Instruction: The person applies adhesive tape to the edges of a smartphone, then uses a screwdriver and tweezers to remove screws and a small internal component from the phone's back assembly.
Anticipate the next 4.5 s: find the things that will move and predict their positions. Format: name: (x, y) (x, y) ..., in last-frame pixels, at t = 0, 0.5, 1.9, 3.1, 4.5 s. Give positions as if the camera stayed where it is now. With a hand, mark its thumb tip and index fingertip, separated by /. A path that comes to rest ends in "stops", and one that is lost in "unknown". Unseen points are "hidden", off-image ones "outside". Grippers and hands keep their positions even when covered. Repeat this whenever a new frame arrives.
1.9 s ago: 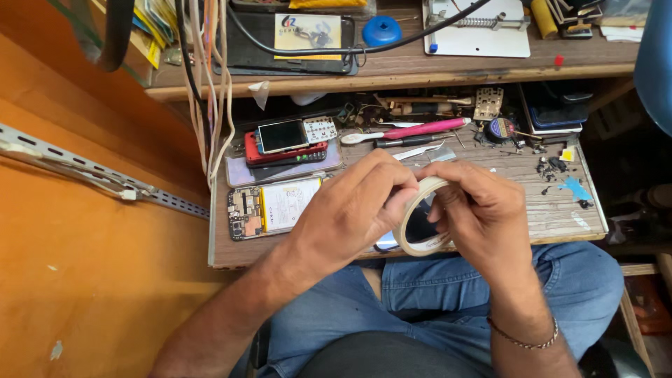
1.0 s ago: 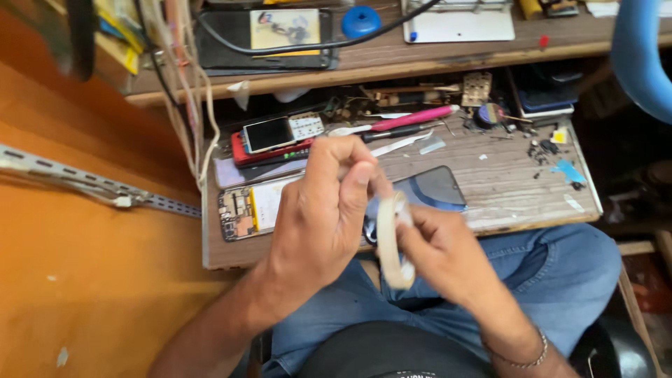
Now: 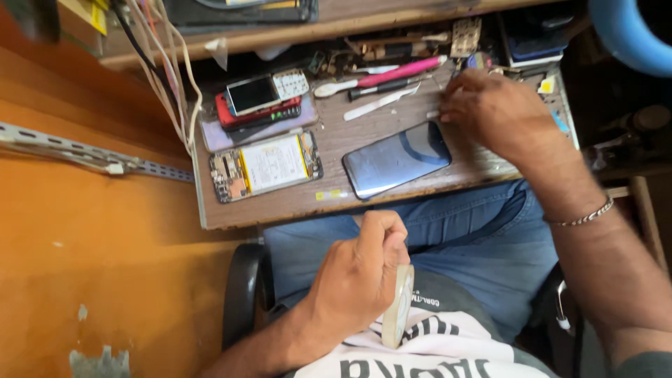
roll of clear tape: (398, 306) (396, 306) (391, 309) outside hidden
small razor blade: (433, 114) hidden (414, 279) hidden (503, 123)
left hand: (402, 236)/(397, 228) (395, 227)/(392, 225) (412, 240)/(399, 234) (349, 193)/(332, 204) (404, 164)/(412, 161)
right hand: (445, 117)/(445, 102) (447, 110)/(438, 89) (432, 276)/(430, 273) outside (447, 174)/(440, 161)

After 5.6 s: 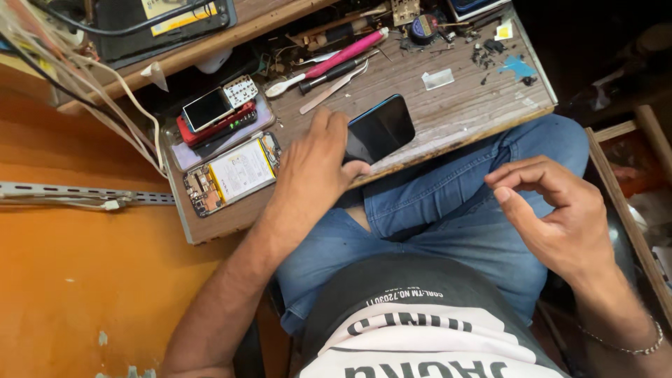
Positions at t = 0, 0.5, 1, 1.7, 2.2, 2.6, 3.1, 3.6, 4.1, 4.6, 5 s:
blue-edged smartphone: (370, 134) (415, 299) (425, 349) (423, 332) (424, 326) stops
left hand: (368, 169)/(343, 128) (387, 342)/(406, 312) outside outside/(389, 343) outside/(387, 338) outside/(388, 337) outside/(387, 340) outside/(384, 346) stops
right hand: (501, 191)/(503, 188) outside outside outside outside outside outside outside outside outside outside

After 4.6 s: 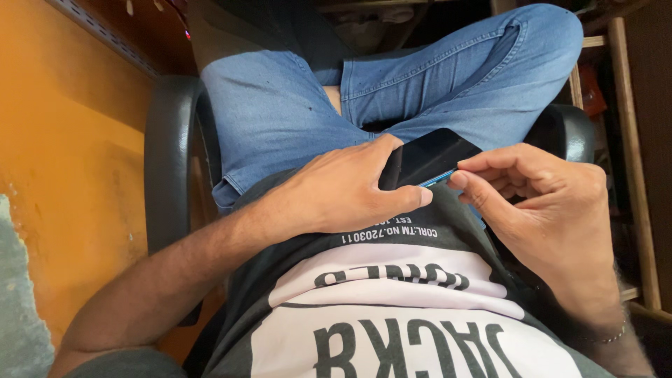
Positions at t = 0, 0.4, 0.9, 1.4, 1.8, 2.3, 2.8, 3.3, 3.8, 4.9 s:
blue-edged smartphone: (417, 165) (416, 163) (416, 165) (416, 166) (416, 167) (413, 167) (408, 172) (407, 171) (406, 171) (425, 149)
left hand: (423, 201)/(387, 150) (421, 198)/(389, 152) (422, 200)/(388, 155) (422, 200)/(391, 157) (422, 202)/(391, 163) (417, 197)/(388, 160) (413, 193)/(382, 189) (394, 205)/(384, 194) (389, 207)/(387, 181) (405, 168)/(384, 86)
right hand: (461, 175)/(466, 162) (464, 174)/(468, 160) (471, 176)/(472, 160) (467, 175)/(472, 165) (463, 175)/(473, 162) (478, 166)/(479, 153) (456, 174)/(476, 156) (430, 191)/(475, 152) (396, 184)/(468, 147) (471, 162)/(462, 134)

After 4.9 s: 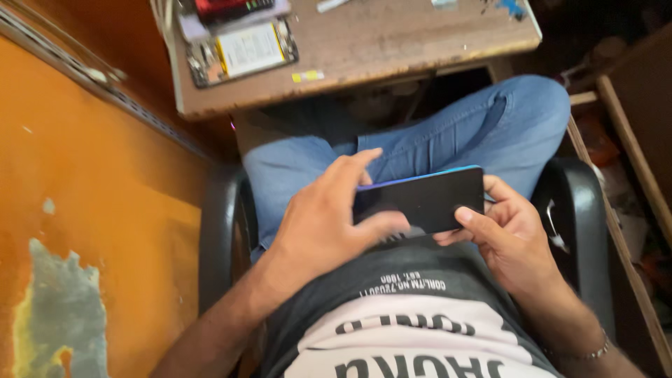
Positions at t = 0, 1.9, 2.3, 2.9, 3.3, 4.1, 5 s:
blue-edged smartphone: (416, 204) (388, 212) (397, 216) (402, 221) stops
small razor blade: (444, 2) hidden hidden hidden hidden (404, 226) (435, 233)
left hand: (397, 224)/(374, 158) (373, 224)/(385, 207) (389, 228)/(392, 213) (393, 235)/(396, 219) (389, 238)/(385, 226) (385, 242)/(379, 234) (388, 229)/(383, 239)
right hand: (460, 210)/(452, 185) (474, 55)/(464, 49) (460, 204)/(456, 191) (435, 216)/(431, 201) (431, 216)/(418, 206) (417, 227)/(411, 218) (459, 238)/(449, 221)

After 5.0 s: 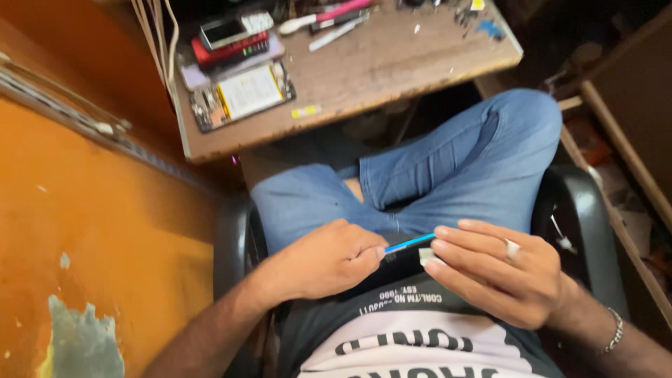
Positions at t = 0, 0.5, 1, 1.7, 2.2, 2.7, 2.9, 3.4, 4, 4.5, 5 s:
blue-edged smartphone: (397, 249) hidden hidden (456, 249) (453, 237) (463, 257) (457, 256) (435, 250) (447, 236) (397, 204) (413, 227)
small razor blade: (426, 256) (428, 134) (429, 48) stops
left hand: (385, 255)/(382, 263) (403, 194)/(404, 197) unknown
right hand: (451, 257)/(438, 243) (440, 43)/(429, 38) (446, 202)/(428, 191) (460, 237)/(459, 214) (441, 229)/(448, 212) (456, 242)/(457, 224) (457, 238)/(451, 226) (443, 225)/(437, 210) (474, 204)/(451, 203) (448, 218)/(412, 214) (456, 242)/(447, 210)

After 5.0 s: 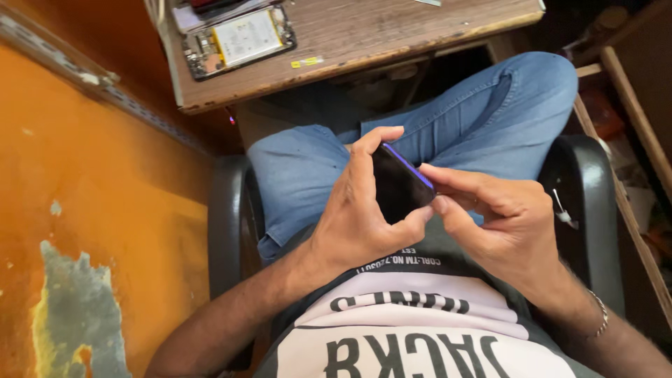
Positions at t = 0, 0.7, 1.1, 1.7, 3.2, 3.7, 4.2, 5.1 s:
blue-edged smartphone: (399, 185) (411, 194) (417, 200) (425, 212) (424, 219) (432, 224) (449, 228) (436, 219)
left hand: (422, 212)/(389, 127) (429, 222)/(405, 139) (440, 223)/(410, 150) (448, 231)/(414, 167) (381, 170)/(382, 189) (416, 167)/(405, 177) (450, 165)/(435, 176) (418, 156)/(405, 171)
right hand: (443, 203)/(435, 168) (449, 213)/(445, 176) (457, 215)/(450, 185) (465, 218)/(457, 190) (492, 249)/(481, 225) (489, 259)/(476, 240) (503, 266)/(465, 246) (496, 256)/(464, 227)

